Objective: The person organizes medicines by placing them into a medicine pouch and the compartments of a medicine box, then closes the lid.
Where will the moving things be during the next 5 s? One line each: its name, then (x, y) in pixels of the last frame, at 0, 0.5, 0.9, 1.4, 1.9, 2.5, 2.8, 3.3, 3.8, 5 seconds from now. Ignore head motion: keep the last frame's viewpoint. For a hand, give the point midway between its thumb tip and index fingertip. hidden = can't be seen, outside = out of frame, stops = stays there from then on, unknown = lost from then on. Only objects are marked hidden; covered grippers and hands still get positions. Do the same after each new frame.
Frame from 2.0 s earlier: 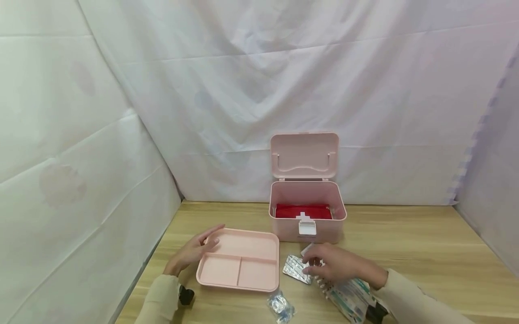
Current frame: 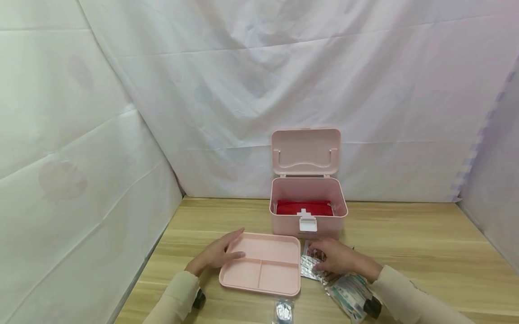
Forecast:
capsule blister pack: (312, 267) (313, 268) (314, 272) (315, 264) (318, 254) (301, 257) (282, 256) (255, 264) (241, 275) (246, 277)
right hand: (311, 265) (312, 267) (315, 271) (315, 263) (317, 253) (303, 254) (284, 256) (254, 268) (246, 280) (263, 283)

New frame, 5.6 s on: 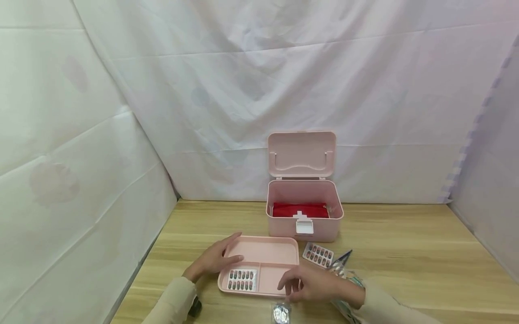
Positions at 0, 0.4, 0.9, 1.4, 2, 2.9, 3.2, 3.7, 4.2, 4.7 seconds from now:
tape roll in clear wrapper: (281, 314) (281, 314) (280, 314) (279, 315) (276, 309) (280, 255) (277, 247) (269, 250) (268, 253) (269, 254)
right hand: (282, 300) (277, 317) (275, 319) (276, 323) (276, 314) (275, 258) (274, 250) (265, 248) (265, 251) (273, 249)

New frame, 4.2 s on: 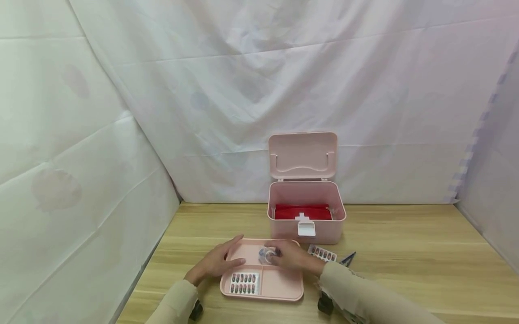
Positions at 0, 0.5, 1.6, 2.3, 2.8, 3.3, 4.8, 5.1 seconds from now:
clear packet of bandages: (356, 298) (356, 298) (356, 298) (356, 298) (355, 300) (354, 299) (339, 278) (324, 275)
right hand: (266, 254) (274, 252) (332, 262) (359, 284) (357, 291) (357, 290) (338, 261) (323, 261)

